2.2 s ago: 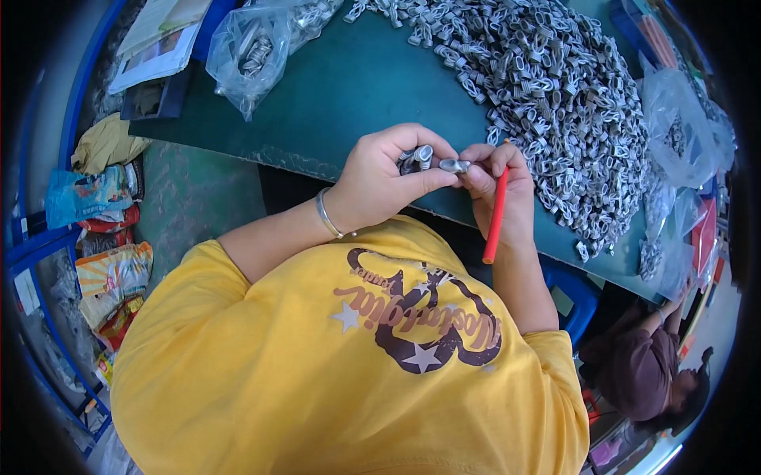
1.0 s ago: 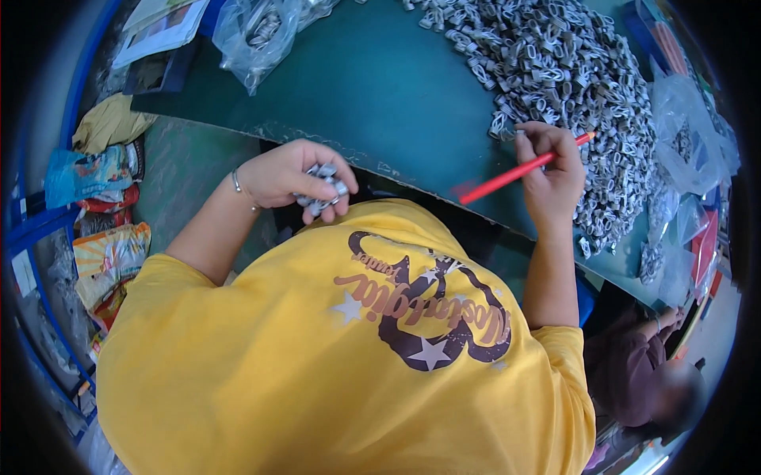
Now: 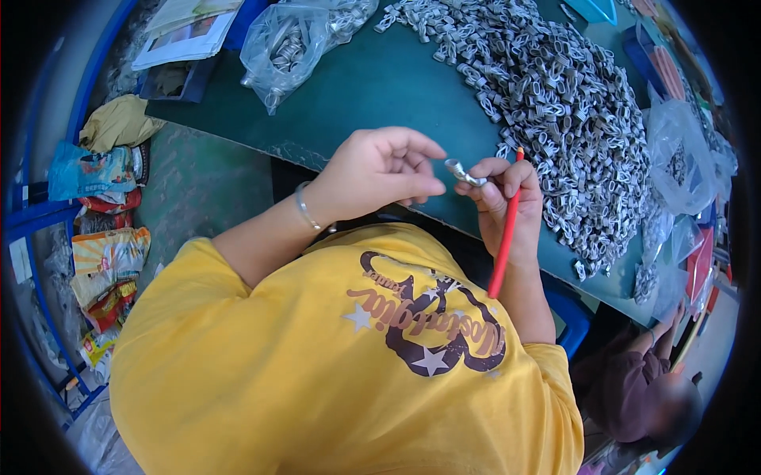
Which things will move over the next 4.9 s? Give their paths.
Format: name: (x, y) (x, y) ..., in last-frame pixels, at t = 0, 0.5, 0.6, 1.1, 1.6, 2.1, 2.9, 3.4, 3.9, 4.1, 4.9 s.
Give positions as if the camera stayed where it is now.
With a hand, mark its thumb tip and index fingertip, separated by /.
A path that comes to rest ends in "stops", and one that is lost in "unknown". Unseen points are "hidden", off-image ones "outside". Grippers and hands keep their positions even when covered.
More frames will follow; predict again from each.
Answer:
red pencil: (508, 226) (492, 225) (487, 235) (504, 183) (506, 218) (513, 220) (499, 230) (547, 142) (506, 191) (498, 201) (487, 164)
silver metal part: (465, 173) (465, 174) (438, 181) (428, 164) (440, 165) (443, 154) (440, 142) hidden hidden hidden hidden
silver metal part: hidden hidden hidden hidden (474, 175) (490, 169) (468, 166) (422, 141) (422, 142) (430, 151) hidden
silver metal part: hidden hidden hidden hidden hidden hidden hidden hidden (475, 158) (474, 162) (401, 172)
left hand: (434, 180)/(441, 170) (445, 167)/(459, 162) (441, 158)/(459, 168) (447, 171)/(443, 175) (468, 179)/(476, 161) (468, 168)/(476, 152) (455, 148)/(469, 142) (453, 156)/(455, 144) (452, 149)/(458, 147) (459, 162)/(464, 146) (415, 137)/(427, 154)
right hand: (485, 186)/(507, 188) (470, 193)/(508, 201) (472, 192)/(502, 208) (501, 162)/(515, 167) (483, 182)/(504, 184) (493, 187)/(535, 196) (473, 198)/(512, 203) (549, 126)/(552, 127) (505, 155)/(519, 157) (490, 169)/(509, 172) (473, 137)/(495, 143)

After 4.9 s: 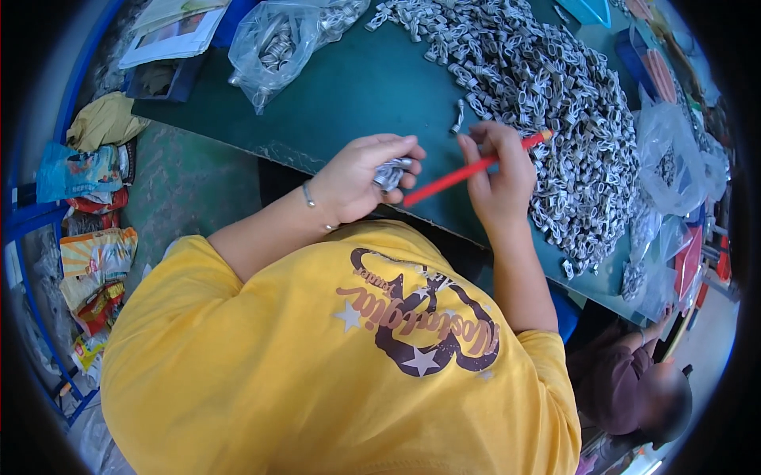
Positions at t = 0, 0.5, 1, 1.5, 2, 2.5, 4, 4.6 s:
red pencil: (478, 166) (481, 171) (501, 215) (490, 210) (494, 214) (535, 135) (480, 159) (453, 165)
silver metal part: (459, 115) (450, 138) (462, 170) (462, 174) (473, 165) hidden hidden hidden
silver metal part: hidden hidden hidden hidden hidden hidden (403, 141) (388, 136)
left hand: (406, 138)/(418, 155) (361, 182)/(371, 186) (356, 223)/(367, 211) (440, 178)/(448, 161) (440, 160)/(450, 153) (439, 156)/(436, 163) (419, 143)/(425, 150) (414, 142)/(416, 127)
right hand: (465, 139)/(487, 145) (468, 143)/(492, 153) (481, 176)/(510, 177) (471, 175)/(496, 178) (469, 181)/(510, 189) (528, 123)/(546, 124) (475, 141)/(487, 138) (450, 153)/(461, 145)

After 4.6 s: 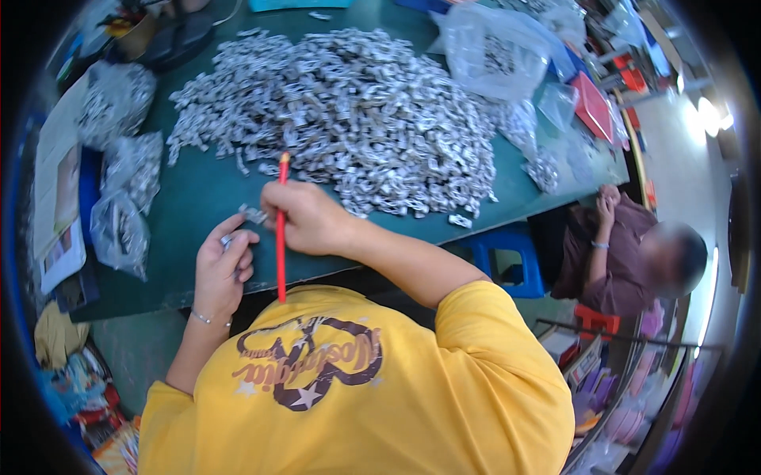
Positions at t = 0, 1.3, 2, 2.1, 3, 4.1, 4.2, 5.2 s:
red pencil: (281, 228) (322, 258) (381, 235) (383, 239) (344, 260) (359, 184) (359, 185) (332, 249)
silver metal part: (226, 241) (242, 251) hidden hidden hidden hidden hidden hidden
silver metal part: (252, 215) (279, 238) (231, 296) (224, 317) hidden hidden hidden hidden
silver metal part: hidden hidden (354, 210) (350, 208) (293, 242) (261, 246) (261, 245) (258, 251)
silver metal part: hidden hidden hidden hidden hidden (344, 161) (344, 161) (291, 235)
left hand: (244, 232)/(243, 217) (266, 246)/(269, 233) (236, 262)/(250, 265) (233, 289)/(249, 293) (258, 299)/(261, 282) (273, 242)/(274, 242) (274, 242)/(275, 240) (282, 253)/(277, 233)
right hand: (273, 220)/(273, 209) (289, 248)/(315, 226) (365, 223)/(378, 222) (365, 222)/(380, 224) (309, 241)/(328, 233) (344, 168)/(354, 168) (345, 169)/(353, 171) (305, 236)/(328, 225)

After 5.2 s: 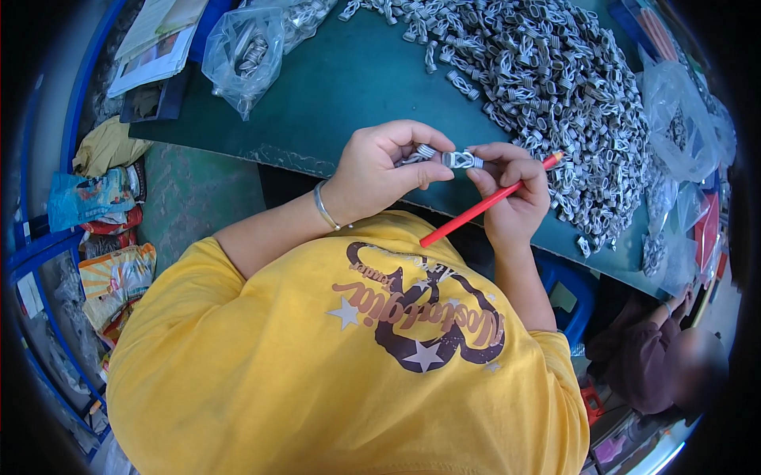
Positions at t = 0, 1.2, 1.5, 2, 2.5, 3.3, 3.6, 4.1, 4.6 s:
red pencil: (492, 201) (497, 178) (499, 193) (499, 204) (478, 217) (491, 168) (505, 188) (483, 201) (489, 239)
silver metal part: hidden (467, 139) (456, 154) (464, 156) (425, 175) (406, 147) (410, 152) hidden hidden
silver metal part: hidden hidden hidden hidden hidden (482, 135) (469, 141) (456, 157) (422, 192)
left hand: (444, 172)/(449, 150) (442, 149)/(447, 142) (436, 163)/(438, 143) (440, 161)/(443, 142) (434, 147)/(449, 149) (412, 121)/(420, 121) (415, 126)/(425, 125) (447, 164)/(449, 145) (421, 165)/(438, 163)
right hand: (472, 170)/(504, 176) (479, 144)/(500, 158) (486, 151)/(506, 154) (472, 173)/(514, 181) (446, 187)/(486, 195) (485, 146)/(501, 148) (498, 142)/(518, 158) (465, 168)/(495, 170) (474, 186)/(508, 203)

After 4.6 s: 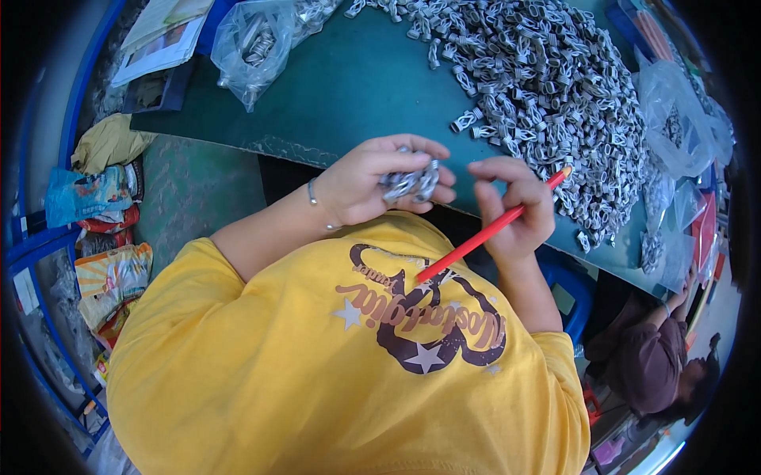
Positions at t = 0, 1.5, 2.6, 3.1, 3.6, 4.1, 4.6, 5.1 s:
red pencil: (493, 228) (524, 216) (502, 211) (496, 206) (482, 198) (492, 205) (466, 196) (469, 197)
left hand: (425, 155)/(441, 155) (431, 159)/(435, 146) (422, 159)/(425, 145) (422, 158)/(423, 144) (422, 157)/(424, 145) (430, 162)/(436, 142) (427, 162)/(425, 152) outside
right hand: (478, 175)/(511, 192) (508, 172)/(497, 146) (460, 173)/(467, 174) (454, 175)/(459, 172) (467, 152)/(475, 147) (460, 167)/(486, 164) (447, 174)/(468, 164) (458, 165)/(477, 163)

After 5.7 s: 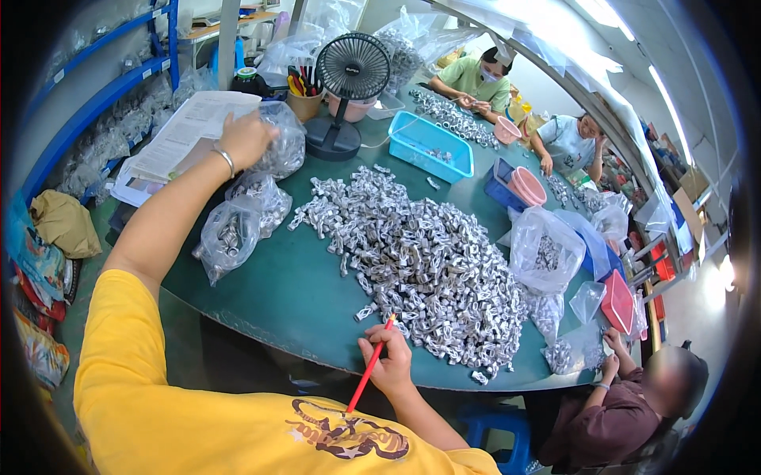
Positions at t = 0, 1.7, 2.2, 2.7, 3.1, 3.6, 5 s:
red pencil: (370, 366) hidden hidden hidden (403, 323) (404, 329) (408, 327)
left hand: (272, 132)/(264, 135) outside outside outside outside (505, 472)/(512, 459) outside/(525, 468)

